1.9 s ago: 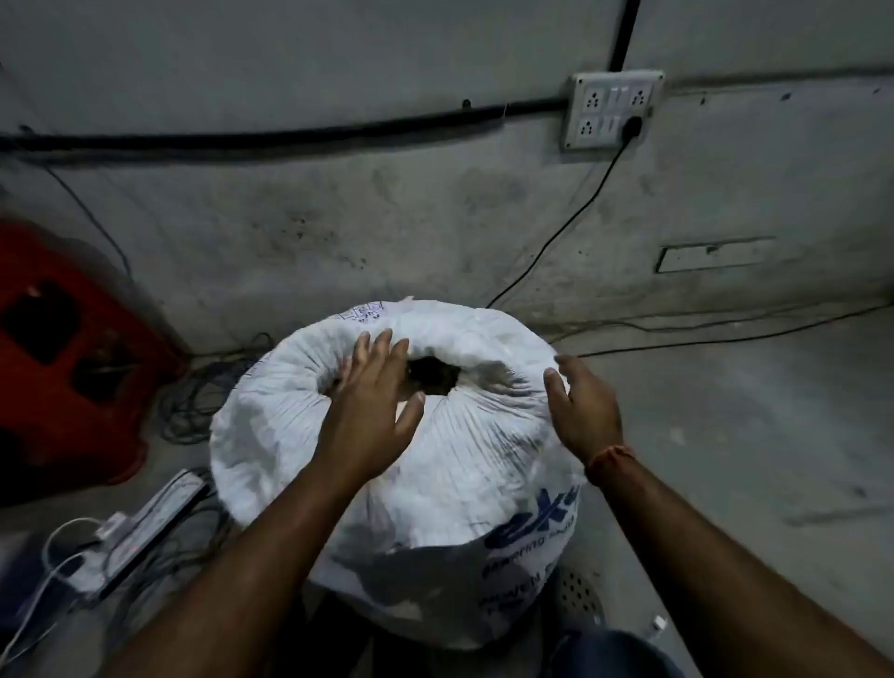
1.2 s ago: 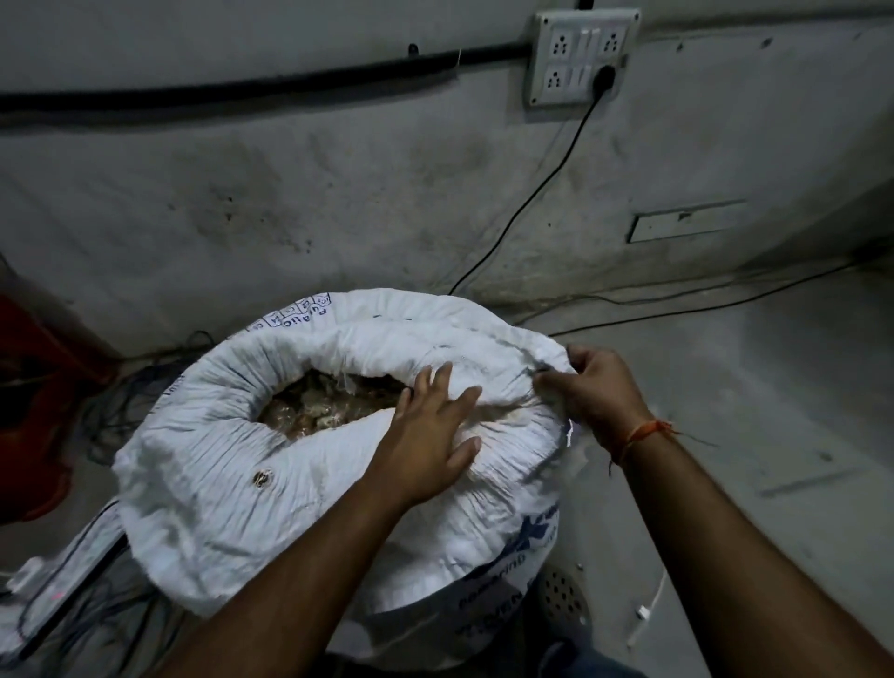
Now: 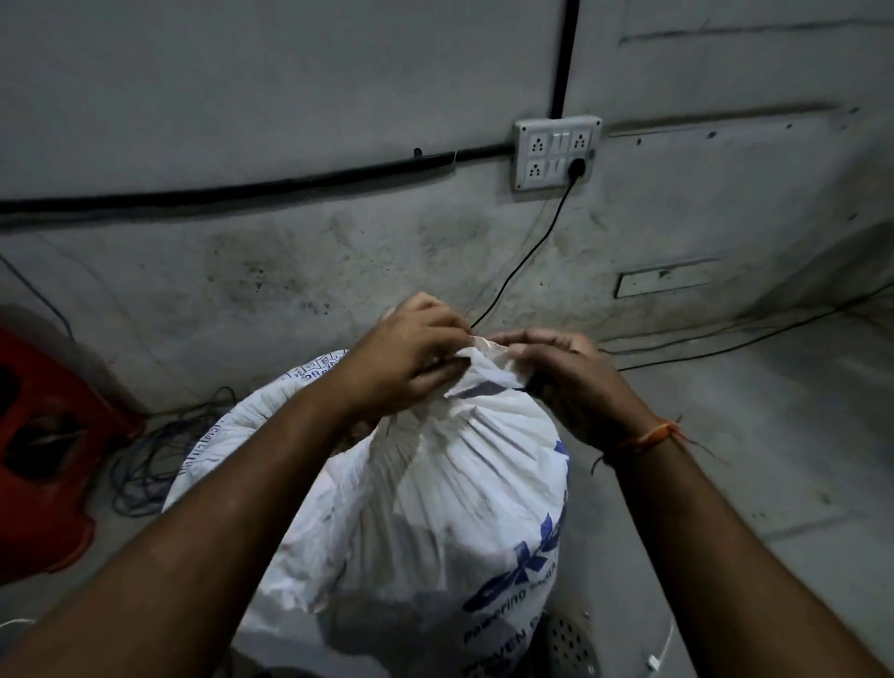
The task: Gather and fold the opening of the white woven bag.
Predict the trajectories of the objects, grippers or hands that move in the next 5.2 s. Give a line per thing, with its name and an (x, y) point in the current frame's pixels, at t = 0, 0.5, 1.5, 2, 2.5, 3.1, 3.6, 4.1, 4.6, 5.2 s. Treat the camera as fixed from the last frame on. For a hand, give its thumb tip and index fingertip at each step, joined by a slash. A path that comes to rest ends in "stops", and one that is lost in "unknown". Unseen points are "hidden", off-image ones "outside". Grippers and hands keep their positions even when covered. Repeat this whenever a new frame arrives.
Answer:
white woven bag: (405, 503) (378, 513) (382, 499) (368, 507) (367, 509) (357, 513) (357, 515) (346, 490) (346, 497) (342, 502)
left hand: (469, 360)/(469, 354) (433, 413)/(444, 391) (418, 347)/(411, 337) (411, 361)/(416, 337) (370, 364)/(357, 383) (390, 361)/(393, 348) (345, 386)/(347, 385) (366, 302)/(345, 317) (334, 380)/(343, 332) (331, 392)/(324, 405)
right hand: (516, 364)/(487, 349) (466, 386)/(463, 372) (492, 367)/(500, 337) (413, 364)/(411, 360) (455, 359)/(457, 339) (388, 374)/(392, 354) (415, 387)/(416, 366) (374, 336)/(379, 309) (378, 359)/(390, 338) (400, 363)/(408, 344)

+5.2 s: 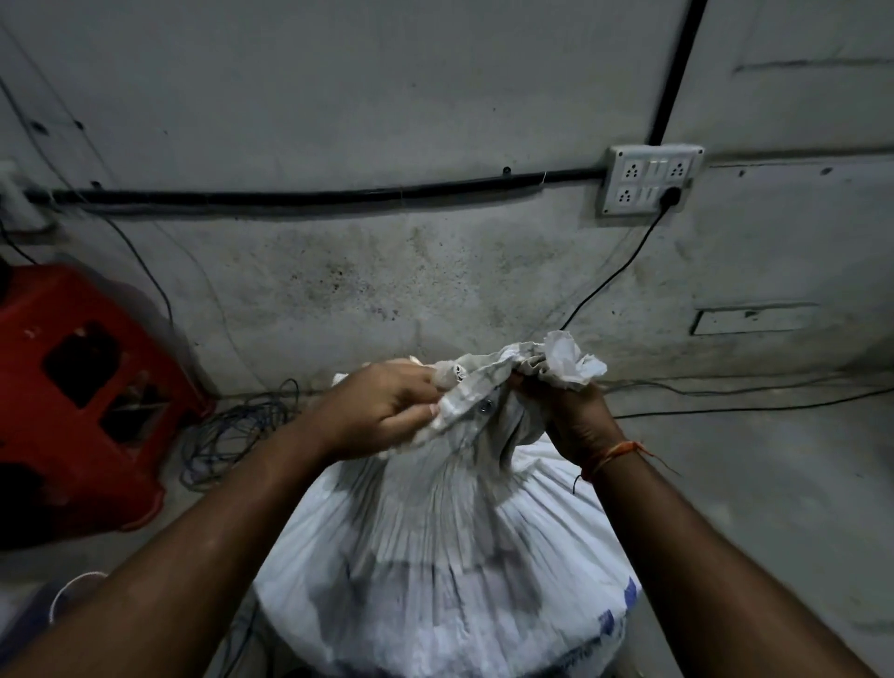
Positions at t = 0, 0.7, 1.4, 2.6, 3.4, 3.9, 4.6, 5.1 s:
left hand: (438, 405)/(424, 415) (435, 397)/(428, 412) (482, 348)/(452, 371) (343, 448)/(340, 453) (324, 400)/(337, 393) (331, 344)/(309, 328) (447, 377)/(437, 380) (422, 338)/(443, 339)
right hand: (512, 384)/(514, 365) (508, 377)/(515, 356) (456, 402)/(473, 343) (507, 437)/(506, 417) (518, 441)/(522, 410) (513, 409)/(521, 388) (497, 401)/(503, 373) (432, 386)/(447, 349)

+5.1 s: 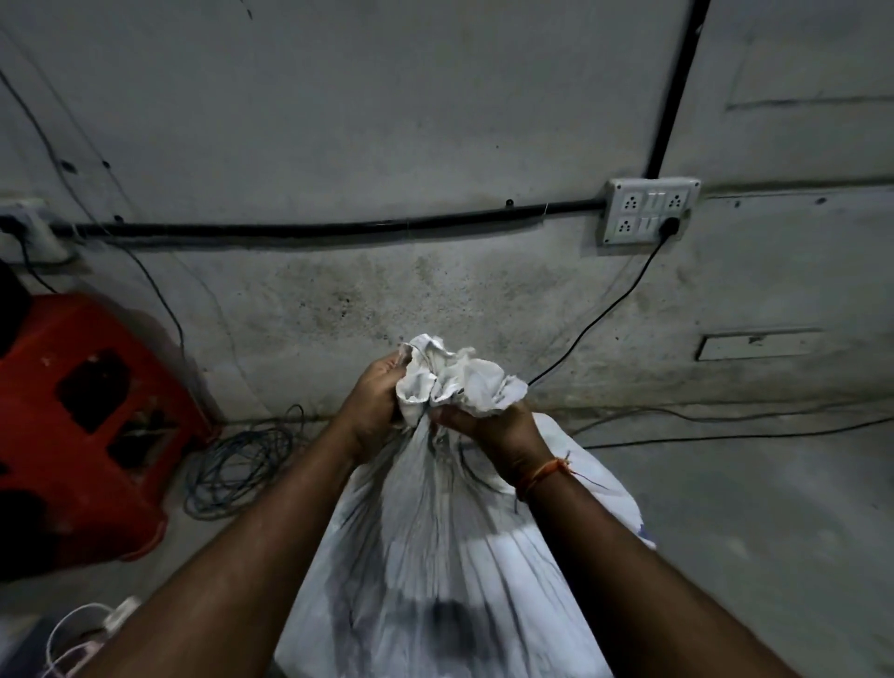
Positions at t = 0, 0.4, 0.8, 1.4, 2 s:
left hand: (428, 368)/(449, 370) (396, 372)/(367, 333) (458, 398)/(438, 365) (486, 371)/(472, 346) (456, 365)/(458, 368)
right hand: (438, 416)/(453, 379) (441, 393)/(456, 359) (455, 394)/(454, 370) (456, 297)/(438, 320) (413, 485)/(456, 408)

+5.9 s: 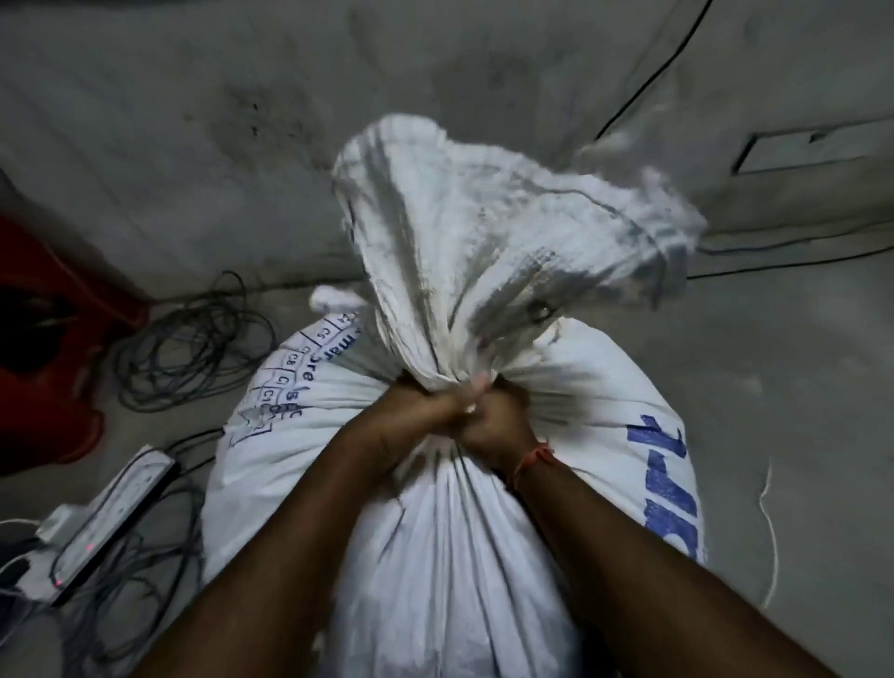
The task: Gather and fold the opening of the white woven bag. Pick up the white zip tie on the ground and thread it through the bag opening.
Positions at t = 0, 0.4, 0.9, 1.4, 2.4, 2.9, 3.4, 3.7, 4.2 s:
white woven bag: (454, 454) (459, 466) (458, 465) (453, 460) (430, 451) stops
white zip tie: (773, 545) (773, 545) (773, 545) (773, 545) (773, 545) (790, 570) (759, 421) (672, 378) (558, 457)
left hand: (500, 390)/(480, 354) (546, 532)/(421, 394) (524, 517)/(428, 408) (458, 505)/(408, 437) (774, 576)/(764, 560) (759, 591)/(749, 585) (786, 487)/(813, 503) (695, 452)/(732, 455) (586, 512)/(631, 512)
right hand: (414, 418)/(435, 380) (444, 445)/(448, 418) (432, 417)/(446, 397) (464, 493)/(506, 387) (791, 637)/(791, 613) (731, 629)/(744, 610) (795, 551)/(791, 545) (773, 522)/(755, 538) (612, 483)/(606, 491)

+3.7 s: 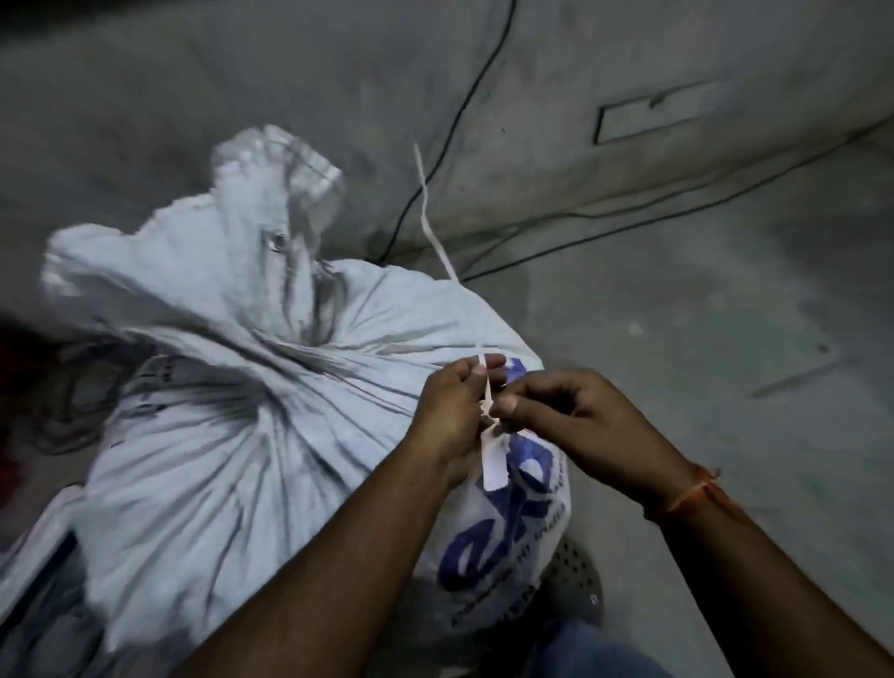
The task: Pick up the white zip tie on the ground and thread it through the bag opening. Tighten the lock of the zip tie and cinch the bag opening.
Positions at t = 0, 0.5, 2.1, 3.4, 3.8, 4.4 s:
white woven bag: (300, 426) (300, 426) (300, 426) hidden (286, 434) (283, 448)
white zip tie: (468, 315) (359, 388) (363, 371) hidden (345, 361) (318, 400)
left hand: (484, 369)/(508, 365) (339, 416)/(364, 407) (299, 398)/(307, 404) unknown
right hand: (504, 402)/(491, 416) (347, 387)/(345, 394) (339, 369)/(325, 384) unknown

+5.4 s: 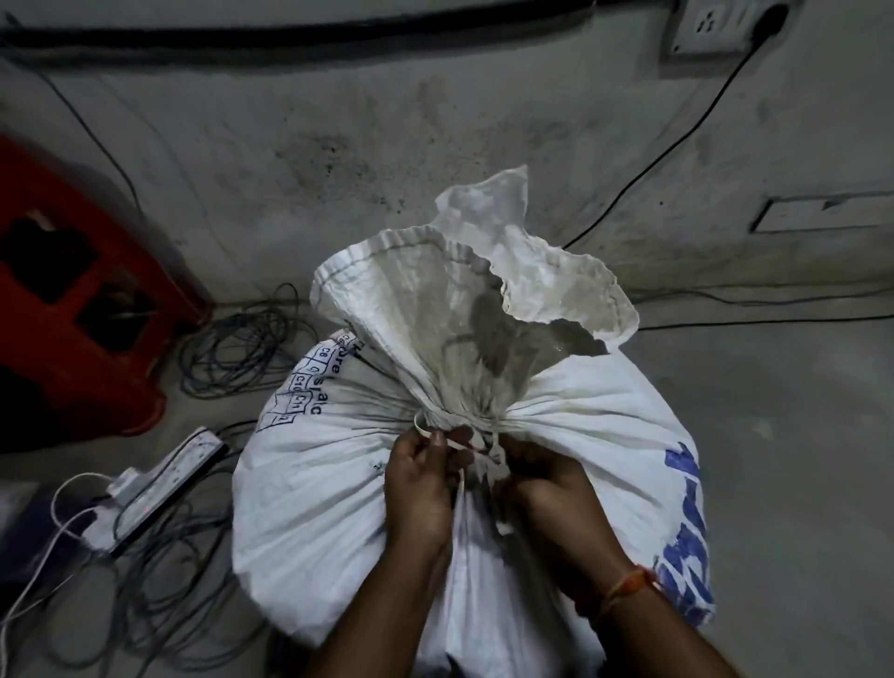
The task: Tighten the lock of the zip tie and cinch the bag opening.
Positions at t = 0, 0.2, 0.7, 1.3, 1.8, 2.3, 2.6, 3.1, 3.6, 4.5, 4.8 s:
white zip tie: (468, 447) (475, 436) (475, 428) (474, 432) (476, 434) (475, 443) (478, 448) (485, 445) (483, 429) stops
left hand: (442, 436)/(449, 430) (449, 432)/(445, 423) (459, 427)/(449, 413) (461, 430)/(452, 413) (467, 435)/(460, 419) (474, 441)/(466, 431) (474, 433)/(465, 444) (473, 458)/(471, 457) (454, 441)/(451, 450) (465, 426)/(457, 435) (470, 426)/(460, 434)
right hand: (497, 499)/(469, 445) (513, 488)/(483, 443) (517, 475)/(497, 458) (509, 448)/(490, 446) (502, 441)/(489, 428) (498, 460)/(472, 435) (501, 458)/(495, 462) (512, 454)/(514, 462) (547, 453)/(552, 463) (504, 465)/(483, 459) (504, 453)/(507, 459)

